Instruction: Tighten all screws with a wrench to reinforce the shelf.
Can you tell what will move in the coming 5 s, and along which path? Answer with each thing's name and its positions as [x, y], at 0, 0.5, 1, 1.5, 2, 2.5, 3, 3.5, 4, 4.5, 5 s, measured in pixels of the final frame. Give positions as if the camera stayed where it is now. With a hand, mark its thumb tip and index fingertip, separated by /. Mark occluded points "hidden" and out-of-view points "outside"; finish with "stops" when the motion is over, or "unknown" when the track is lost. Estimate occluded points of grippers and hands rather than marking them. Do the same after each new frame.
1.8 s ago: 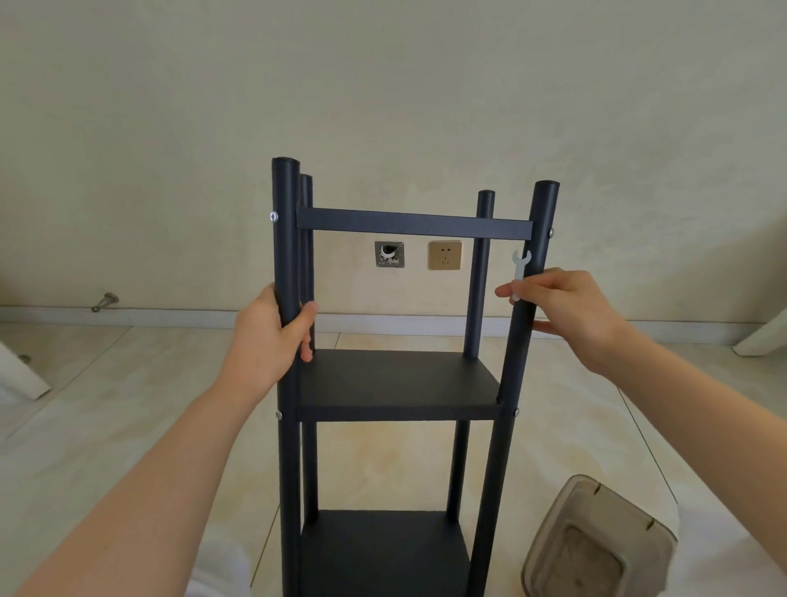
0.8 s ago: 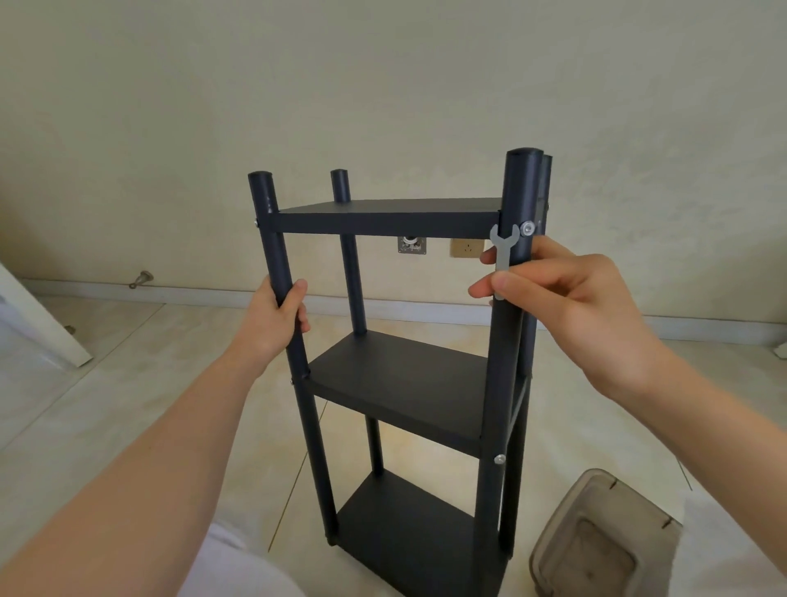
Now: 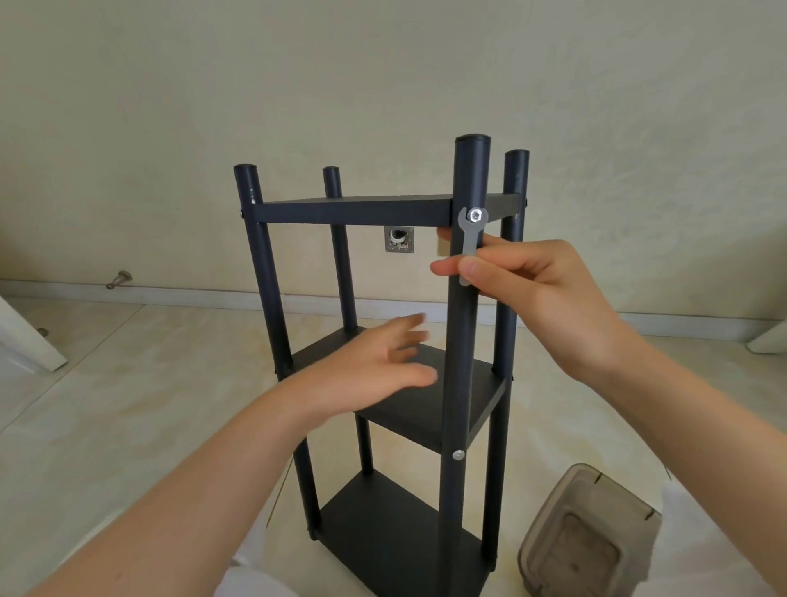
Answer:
black three-tier metal shelf: [400, 382] [392, 380] [435, 392] [465, 404] [495, 413] [509, 422] [503, 421] [502, 420] [501, 421] [508, 420] [510, 423]
small silver wrench: [470, 244] [454, 233] [469, 215] [491, 238] [496, 240] [504, 230] [488, 227] [473, 225] [498, 233] [504, 225] [490, 226]
left hand: [438, 369]/[429, 309] [480, 329]/[471, 340] [494, 330]/[476, 350] [486, 319]/[461, 346] [503, 311]/[470, 347] [513, 317]/[474, 360] [500, 318]/[467, 359] [496, 317]/[457, 363] [500, 319]/[460, 359] [513, 318]/[463, 365] [504, 325]/[462, 366]
right hand: [461, 264]/[439, 271] [450, 250]/[426, 257] [461, 236]/[434, 246] [492, 260]/[481, 297] [494, 257]/[478, 286] [502, 237]/[483, 265] [480, 233]/[473, 279] [462, 227]/[477, 278] [495, 242]/[489, 281] [500, 231]/[490, 273] [481, 230]/[477, 280]

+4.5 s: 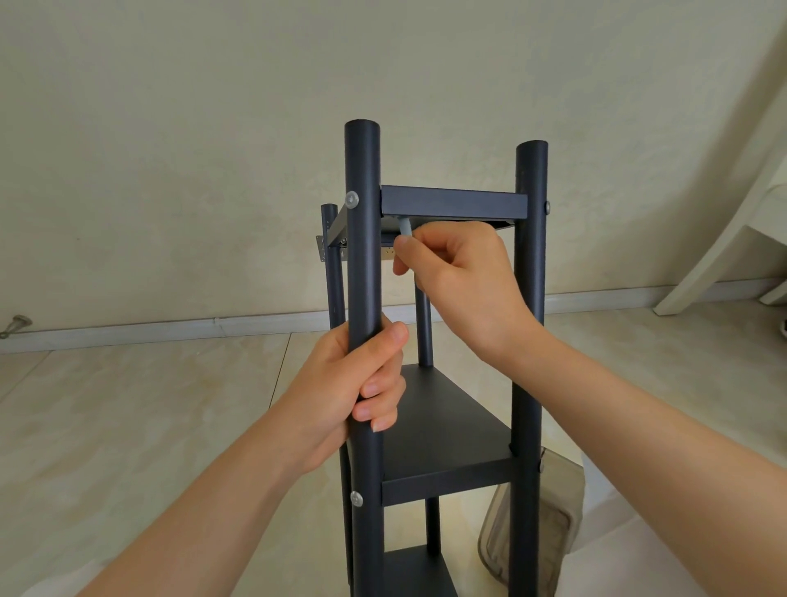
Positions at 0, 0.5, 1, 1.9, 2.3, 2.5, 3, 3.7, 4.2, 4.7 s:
black three-tier metal shelf: [425, 425] [427, 428] [422, 430] [422, 427] [422, 427] [421, 428] [416, 428] [411, 421] [417, 420] [394, 408]
small silver wrench: [406, 230] [393, 232] [383, 234] [394, 232] [387, 233] [381, 234] [374, 236] [415, 227] [371, 237] [358, 238]
left hand: [420, 323]/[378, 376] [412, 330]/[377, 378] [408, 329]/[372, 383] [406, 328]/[369, 382] [407, 330]/[374, 373] [408, 329]/[373, 375] [399, 332]/[368, 380] [415, 320]/[384, 363] [425, 340]/[410, 349] [367, 309]/[358, 326]
right hand: [404, 236]/[399, 279] [386, 236]/[387, 287] [379, 245]/[398, 293] [393, 235]/[398, 274] [385, 238]/[388, 282] [373, 239]/[382, 282] [369, 243]/[380, 289] [405, 241]/[390, 274] [366, 253]/[346, 273] [350, 257]/[332, 265]

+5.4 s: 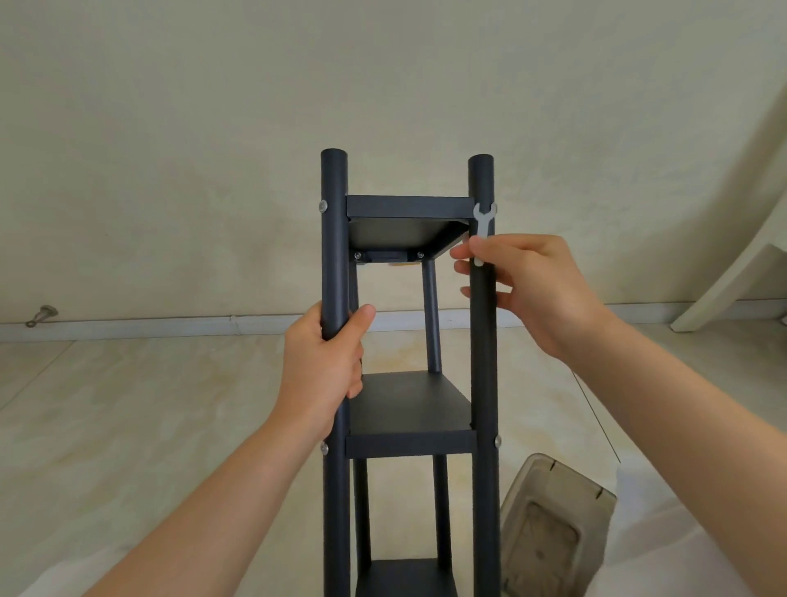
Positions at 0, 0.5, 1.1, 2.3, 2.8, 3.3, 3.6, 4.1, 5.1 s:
black three-tier metal shelf: [403, 406] [416, 392] [418, 399] [394, 394] [404, 393] [400, 395] [394, 395] [385, 397] [383, 396]
small silver wrench: [482, 231] [496, 212] [463, 234] [428, 246] [406, 257] [395, 232] [374, 234] [359, 234] [358, 237]
left hand: [368, 306]/[351, 329] [362, 295]/[346, 322] [327, 300]/[292, 263] [381, 302]/[389, 334] [376, 295]/[388, 335] [368, 294]/[374, 338] [353, 293]/[365, 340] [346, 298]/[360, 342] [331, 297]/[348, 344]
right hand: [472, 243]/[455, 256] [480, 227]/[464, 241] [452, 258]/[432, 260] [418, 261]/[403, 289] [407, 263]/[391, 282] [394, 241]/[375, 257] [371, 241]/[371, 285] [349, 240]/[365, 276] [354, 253]/[359, 282]

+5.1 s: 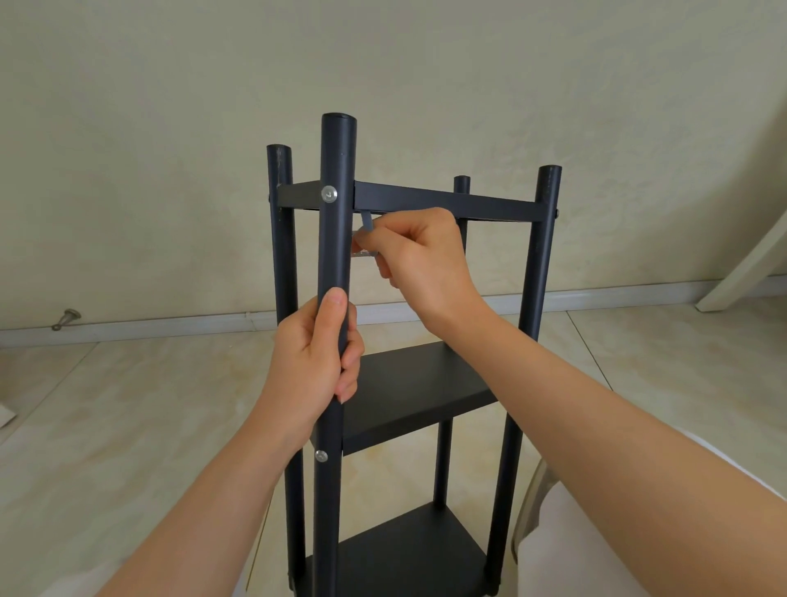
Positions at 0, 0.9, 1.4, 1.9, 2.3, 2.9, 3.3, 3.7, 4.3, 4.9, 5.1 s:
black three-tier metal shelf: [400, 388] [400, 397] [404, 381] [405, 372] [405, 364] [396, 364] [394, 362] [400, 360] [387, 359] stops
small silver wrench: [368, 224] [366, 220] [416, 232] [405, 238] [407, 224] [400, 227] [386, 234] [403, 264] [421, 412] [380, 386] [373, 390]
left hand: [342, 287]/[362, 335] [347, 288]/[363, 340] [362, 269]/[375, 316] [429, 293]/[426, 287] [407, 366]/[394, 351] [447, 424]/[440, 422] [409, 420]/[408, 430] [400, 415]/[401, 423] [359, 406]/[374, 417] [356, 404]/[359, 390] [358, 409]/[334, 378]
right hand: [364, 242]/[370, 271] [364, 220]/[360, 252] [406, 247]/[402, 275] [395, 261]/[382, 275] [392, 248]/[379, 259] [385, 250]/[375, 256] [375, 258]/[358, 256] [394, 284]/[380, 289] [422, 424]/[408, 435] [381, 394]/[367, 414] [376, 398]/[364, 416]

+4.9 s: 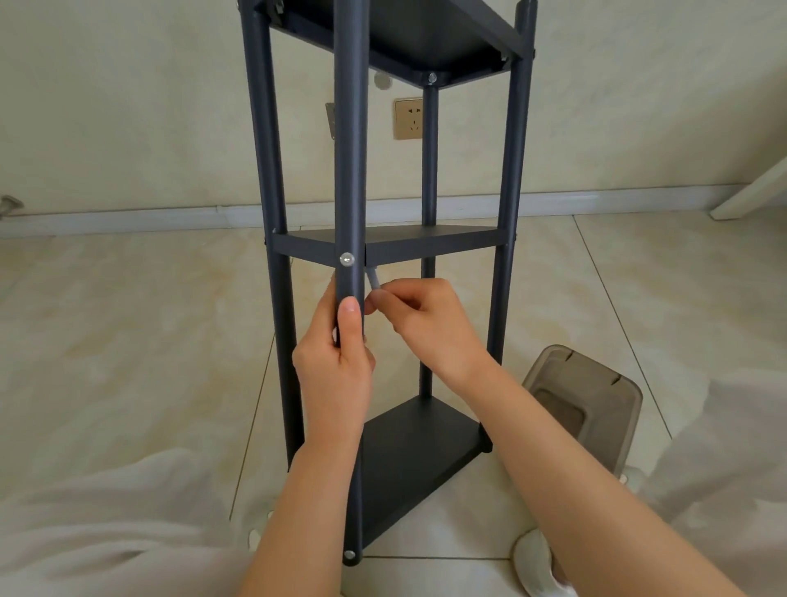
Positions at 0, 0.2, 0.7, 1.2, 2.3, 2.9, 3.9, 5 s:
black three-tier metal shelf: [390, 243] [384, 243] [407, 236] [422, 234] [399, 235] [400, 234] [408, 236] [400, 235]
small silver wrench: [374, 281] [365, 286] [360, 268] [363, 262] [350, 274] [357, 265] [343, 262] [353, 266]
left hand: [345, 298]/[348, 285] [348, 304]/[318, 270] [347, 292]/[328, 280] [346, 286]/[327, 272] [330, 287]/[316, 278] stops
right hand: [375, 290]/[359, 312] [369, 295]/[355, 314] [360, 276]/[350, 298] [366, 269]/[354, 265] [353, 288]/[342, 302] [355, 284]/[368, 309] [349, 260]/[346, 287] [353, 282]/[358, 311]

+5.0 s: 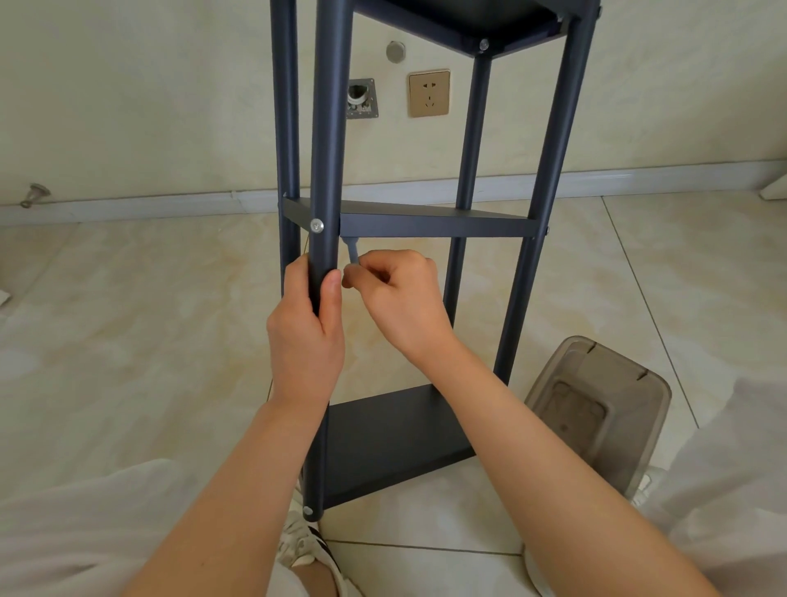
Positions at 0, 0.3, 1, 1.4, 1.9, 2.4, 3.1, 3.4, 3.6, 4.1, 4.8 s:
black three-tier metal shelf: [403, 218] [409, 218] [430, 219] [437, 219] [421, 214] [411, 220] [407, 223] [395, 250] [389, 264] [393, 260] [415, 268]
small silver wrench: [353, 252] [358, 247] [367, 240] [369, 239] [455, 270] [548, 161] [549, 175] [520, 210] [502, 205] [456, 137] [383, 126]
left hand: [328, 271]/[320, 263] [335, 270]/[328, 260] [349, 268]/[341, 256] [352, 268]/[343, 255] [359, 259]/[345, 254] [358, 274]/[345, 250] [328, 285]/[320, 270] [289, 287]/[287, 299] [269, 290]/[271, 314] [258, 293]/[270, 306] [293, 288]/[296, 280]
right hand: [353, 269]/[358, 300] [357, 259]/[360, 296] [366, 247]/[361, 270] [374, 243]/[372, 270] [447, 280]/[430, 280] [540, 174]/[525, 175] [538, 193]/[529, 200] [514, 220]/[508, 231] [501, 225]/[492, 236] [457, 168]/[447, 196] [381, 162]/[371, 196]

